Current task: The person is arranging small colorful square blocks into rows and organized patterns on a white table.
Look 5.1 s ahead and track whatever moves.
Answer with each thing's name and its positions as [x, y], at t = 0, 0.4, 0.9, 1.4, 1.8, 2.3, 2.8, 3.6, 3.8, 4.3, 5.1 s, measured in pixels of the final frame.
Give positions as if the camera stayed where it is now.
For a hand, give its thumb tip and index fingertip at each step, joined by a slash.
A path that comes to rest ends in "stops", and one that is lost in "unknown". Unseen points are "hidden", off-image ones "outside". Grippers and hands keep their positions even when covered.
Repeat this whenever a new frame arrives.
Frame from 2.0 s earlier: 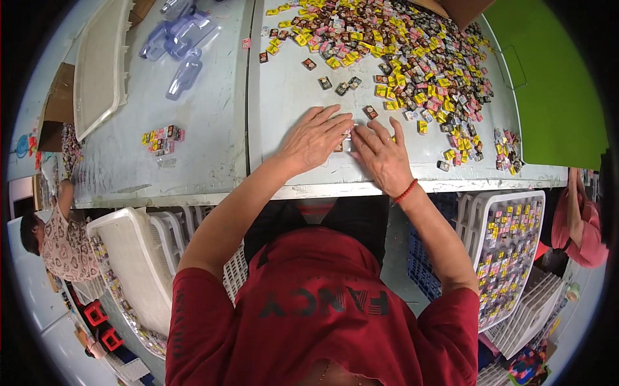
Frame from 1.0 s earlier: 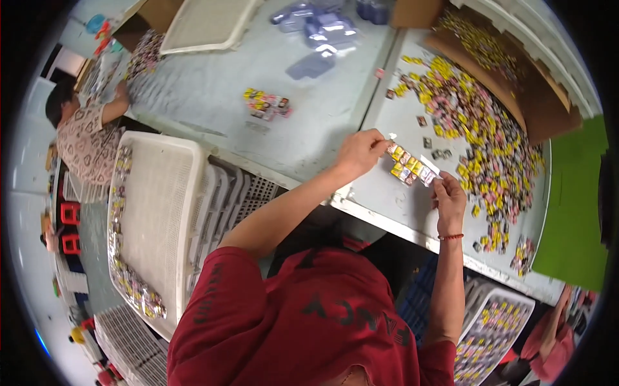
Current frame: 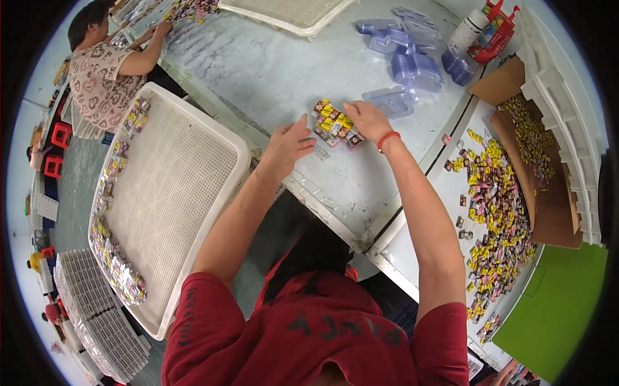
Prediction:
clear blister pack filled with colorful blocks: [335, 120] [329, 120] [324, 132] [168, 241] [151, 296] [152, 304] [156, 309] [151, 303] [158, 298] [157, 292] hidden
clear blister pack filled with colorful blocks: [336, 135] [333, 136] [325, 159] [166, 280] [147, 313] [146, 318] [150, 319] [145, 311] [152, 305] [152, 299] hidden
left hand: [301, 113]/[302, 124] [320, 108]/[317, 125] [310, 134]/[308, 146] [158, 246]/[169, 240] [146, 303]/[146, 290] [148, 336]/[151, 321] [148, 319]/[139, 317] [145, 300]/[130, 298] [146, 292]/[132, 288] [149, 286]/[133, 283] [381, 139]/[378, 122]
right hand: [343, 104]/[351, 110] [335, 112]/[342, 121] [327, 119]/[332, 118] [173, 245]/[179, 238] [150, 291]/[154, 288] [150, 297]/[155, 295] [155, 304]/[159, 295] [139, 276]/[135, 259] [142, 289]/[139, 270] [149, 268]/[148, 246] [332, 261]/[335, 249]

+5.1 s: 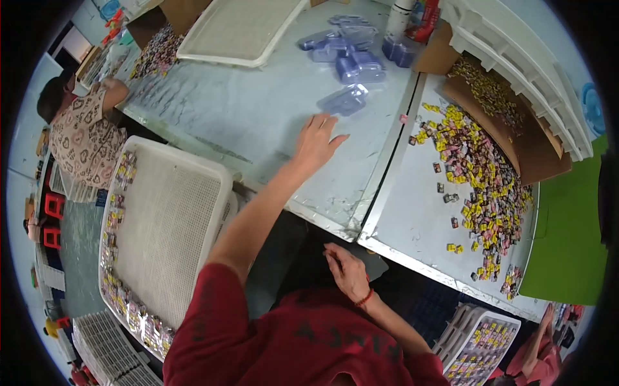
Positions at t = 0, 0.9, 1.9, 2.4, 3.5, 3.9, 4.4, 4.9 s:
empty clear plastic tray: hidden hidden [347, 129] [407, 213] [400, 228] stops
yellow block: hidden hidden hidden [421, 190] [419, 189] [418, 195] [422, 201] [423, 208]
brown block: hidden hidden hidden [452, 200] [452, 200] [452, 200] [442, 209] [439, 209]
yellow block: hidden hidden hidden [439, 192] [441, 191] [441, 193] [432, 208] [436, 207]
left hand: [341, 135]/[335, 122] [337, 102]/[337, 101] [351, 131]/[354, 129] [403, 201]/[405, 191] [414, 194]/[418, 185] [412, 202]/[417, 189] [413, 210]/[416, 197] [413, 214]/[415, 201]
right hand: [328, 257]/[328, 245] [347, 270]/[346, 259] [412, 160]/[418, 148] [456, 189]/[457, 178] [439, 197]/[443, 191] [439, 198]/[443, 194] [430, 215]/[435, 210] [433, 214]/[436, 209]

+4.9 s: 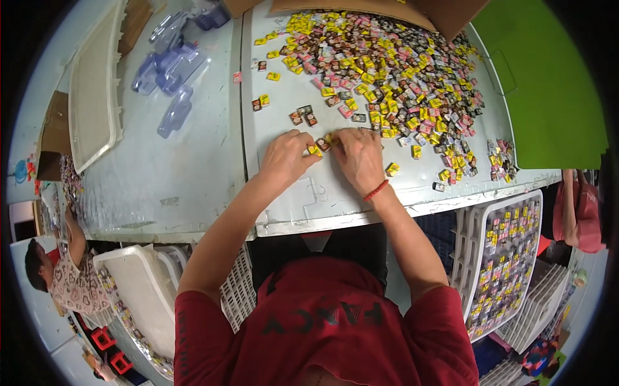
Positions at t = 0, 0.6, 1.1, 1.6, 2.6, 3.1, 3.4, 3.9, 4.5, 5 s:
pink block: [345, 111] [346, 112] [331, 111] [326, 111] [301, 96] [278, 153] [300, 139] [303, 146] stops
white block: hidden hidden hidden hidden [403, 89] [341, 174] [348, 159] [349, 143] [343, 148] [343, 147]
black block: hidden hidden hidden hidden hidden [297, 102] [297, 102] [297, 102] [297, 102] [312, 102]
brown block: [310, 119] [310, 119] [310, 119] [310, 119] [310, 119] [310, 119] [310, 119] [301, 132] [291, 144] [293, 143]
left hand: [315, 160]/[309, 145] [344, 120]/[342, 110] [333, 116]/[326, 111] [327, 114]/[322, 109] [305, 102]/[306, 99] [280, 156]/[277, 150] [305, 140]/[297, 138] [300, 128]/[306, 119] [293, 137]/[292, 133] [298, 158]/[305, 135]
right hand: [337, 145]/[338, 138] [359, 144]/[360, 136] [377, 110]/[380, 100] [390, 111]/[392, 107] [406, 87]/[397, 83] [344, 169]/[342, 161] [348, 165]/[350, 150] [350, 148]/[351, 132] [340, 140]/[340, 127] [316, 108]/[315, 94]

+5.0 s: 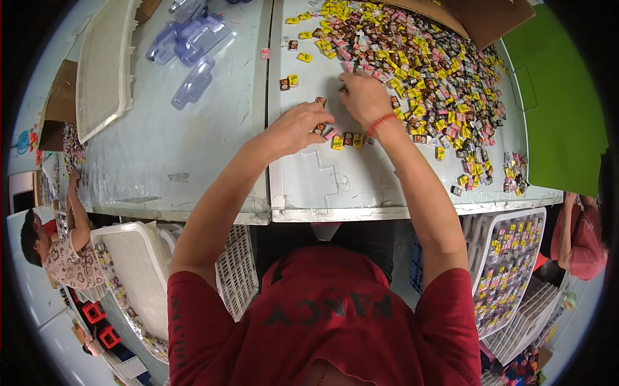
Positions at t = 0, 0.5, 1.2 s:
pink block: [330, 133] [316, 114] [304, 128]
black block: [343, 90] [392, 149] [379, 142]
left hand: [322, 145]/[331, 122] [319, 127]/[321, 118] [309, 142]/[317, 122]
right hand: [345, 96]/[346, 82] [390, 156]/[391, 137] [374, 149]/[374, 125]

